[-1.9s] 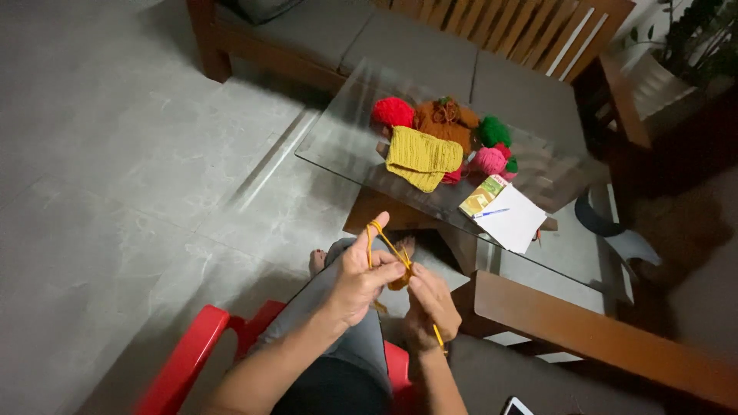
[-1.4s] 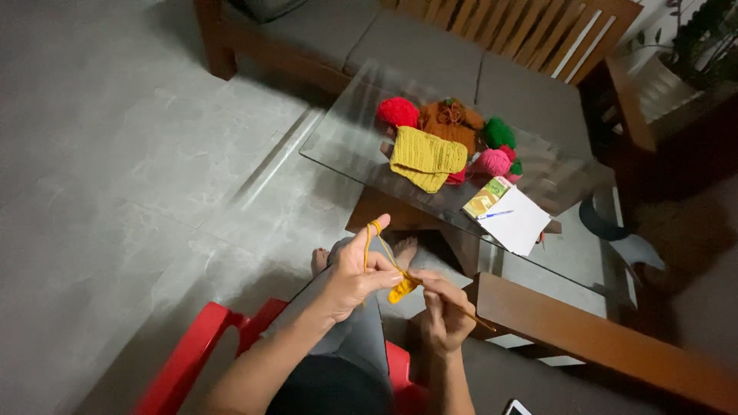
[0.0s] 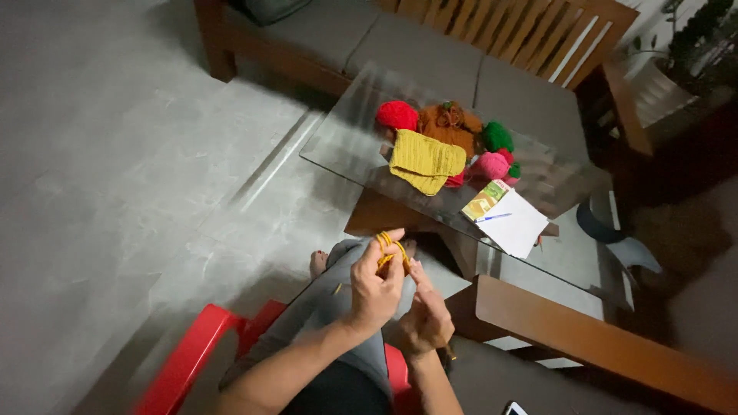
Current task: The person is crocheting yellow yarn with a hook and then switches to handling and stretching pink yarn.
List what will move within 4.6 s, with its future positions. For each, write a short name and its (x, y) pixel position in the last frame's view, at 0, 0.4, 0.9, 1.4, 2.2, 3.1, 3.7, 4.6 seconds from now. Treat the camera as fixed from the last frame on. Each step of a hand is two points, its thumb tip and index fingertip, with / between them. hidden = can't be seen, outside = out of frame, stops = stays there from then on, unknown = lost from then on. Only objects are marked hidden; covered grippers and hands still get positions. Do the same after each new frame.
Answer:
gold crochet hook: (428, 309) (430, 318) (446, 304) (448, 313) (446, 303) (450, 306) (459, 290) (438, 285)
small yellow crochet piece with yarn: (398, 263) (399, 267) (404, 266) (408, 267) (407, 261) (406, 268) (412, 266) (413, 281)
left hand: (395, 252)/(401, 243) (397, 260)/(404, 261) (392, 258)/(406, 246) (400, 259)/(403, 253) (393, 253)/(400, 243) (396, 264)/(407, 248) (399, 271)/(398, 272) (410, 281)/(393, 223)
right hand: (415, 297)/(421, 292) (412, 304)/(412, 291) (434, 296)/(435, 286) (432, 301)/(432, 291) (432, 294)/(432, 285) (437, 295)/(433, 287) (452, 284)/(444, 278) (429, 282)/(424, 277)

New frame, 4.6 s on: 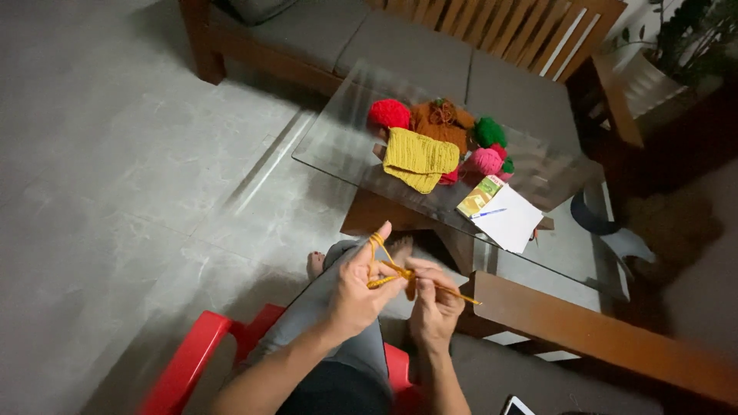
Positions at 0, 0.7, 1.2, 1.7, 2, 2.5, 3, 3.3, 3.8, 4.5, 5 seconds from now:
gold crochet hook: (434, 284) (432, 282) (435, 283) (433, 292) (442, 286) (431, 304) (450, 305) (437, 307) (439, 299) (463, 300) (451, 292)
small yellow crochet piece with yarn: (408, 280) (403, 309) (405, 301) (409, 306) (403, 296) (403, 301) (400, 300) (406, 296) (413, 303) (404, 303) (398, 305)
left hand: (406, 281)/(387, 223) (370, 257)/(354, 273) (409, 306)/(410, 248) (415, 293)/(408, 244) (402, 281)/(398, 239) (406, 289)/(400, 243) (402, 289)/(404, 257) (406, 287)/(412, 257) (409, 288)/(406, 247) (394, 288)/(404, 269) (399, 293)/(404, 273)
right hand: (425, 281)/(419, 276) (422, 283)/(412, 284) (430, 283)/(421, 279) (424, 288)/(419, 283) (433, 282)/(425, 279) (419, 301)/(416, 290) (439, 300)/(432, 292) (423, 300)/(423, 286) (427, 298)/(424, 287) (458, 298)/(447, 293) (448, 292)/(436, 290)

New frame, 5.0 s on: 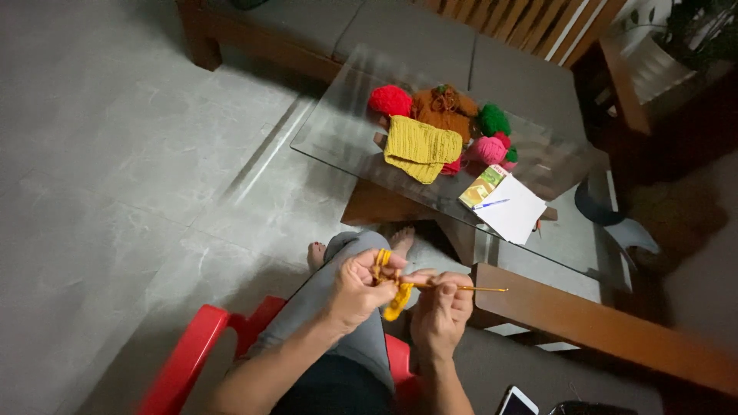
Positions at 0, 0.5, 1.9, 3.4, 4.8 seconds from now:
gold crochet hook: (452, 287) (441, 280) (457, 307) (463, 297) (410, 275)
small yellow crochet piece with yarn: (398, 300) (428, 299) (417, 302) (385, 299) (391, 293)
left hand: (399, 287)/(404, 267) (386, 271)/(381, 276) (417, 291)/(405, 227) (388, 286)/(406, 252) (376, 288)/(384, 266)
right hand: (449, 286)/(436, 284) (449, 277)/(437, 276) (444, 301)/(435, 290) (458, 295)/(444, 289) (418, 271)/(408, 272)

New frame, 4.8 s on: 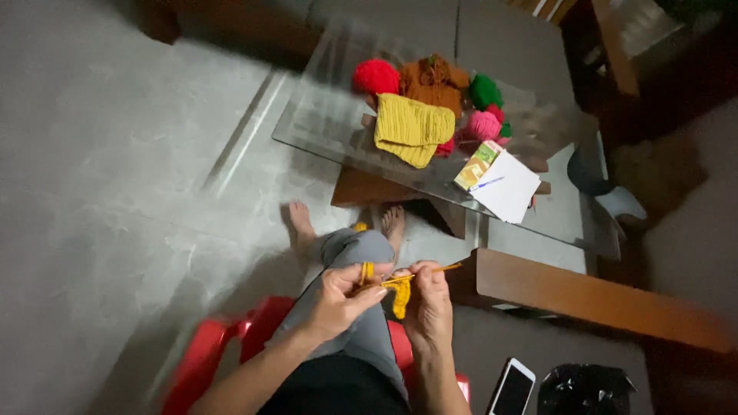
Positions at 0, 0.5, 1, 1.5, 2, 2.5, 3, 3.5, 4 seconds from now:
gold crochet hook: (417, 274) (385, 300) (392, 280) (402, 290) (375, 308) (398, 281) (402, 285) stops
small yellow crochet piece with yarn: (400, 295) (372, 303) (362, 302) (352, 303) (341, 288) (365, 296) (363, 300) (360, 299) (352, 297)
left hand: (385, 292)/(390, 267) (364, 294)/(369, 265) (352, 296)/(358, 264) (344, 293)/(356, 268) (337, 284)/(351, 263) (353, 290)/(352, 261) (356, 296)/(352, 264) (353, 294)/(349, 263) (345, 288)/(348, 265)
right hand: (426, 270)/(415, 271) (379, 319)/(376, 304) (398, 277)/(386, 276) (398, 283)/(389, 284) (357, 296)/(355, 291) (402, 274)/(392, 277) (405, 279)/(393, 279) (404, 279)/(391, 281) (400, 283)/(389, 284)

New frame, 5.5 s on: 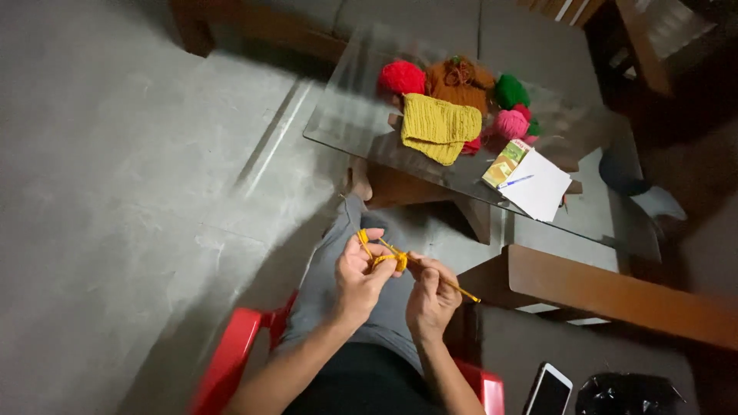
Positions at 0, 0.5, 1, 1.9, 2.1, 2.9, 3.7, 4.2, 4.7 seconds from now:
gold crochet hook: (431, 272) (429, 266) (442, 275) (446, 267) (449, 273) (436, 288) (420, 264) (418, 271) (406, 278)
small yellow crochet piece with yarn: (397, 263) (404, 273) (408, 277) (391, 281) (393, 279) (408, 275) (410, 283) (395, 287) (374, 281)
left hand: (394, 263)/(381, 233) (399, 272)/(389, 238) (407, 279)/(399, 245) (390, 275)/(386, 247) (388, 273)/(384, 246) (401, 279)/(401, 245) (390, 283)/(391, 263) (397, 288)/(384, 287) (381, 282)/(364, 298)
right hand: (432, 269)/(423, 262) (430, 260)/(419, 259) (429, 260)/(421, 258) (442, 260)/(430, 261) (442, 267)/(431, 265) (427, 283)/(425, 276) (429, 257)/(418, 259) (424, 265)/(411, 266) (399, 274)/(385, 271)

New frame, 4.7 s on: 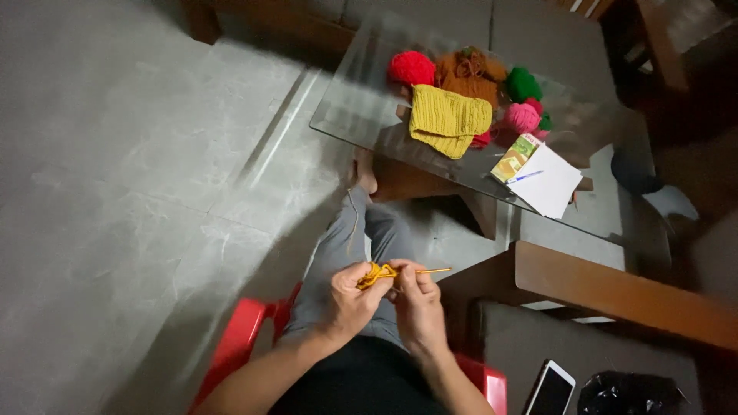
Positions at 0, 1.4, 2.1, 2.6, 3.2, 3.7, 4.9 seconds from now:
gold crochet hook: (413, 273) (427, 266) (438, 278) (440, 287) (438, 286) (438, 295) (430, 290)
small yellow crochet piece with yarn: (381, 276) (405, 283) (409, 290) (407, 288) stops
left hand: (388, 277)/(370, 293) (376, 258)/(381, 251) (385, 290)/(375, 288) (398, 291)/(363, 289) (394, 292)/(369, 287) (394, 287)/(378, 285) (403, 306)/(378, 287)
right hand: (406, 269)/(392, 266) (414, 263)/(405, 271) (420, 274)/(409, 282) (417, 280)/(409, 277) (417, 279)/(406, 276) (416, 286)/(407, 279) (423, 292)/(415, 277)

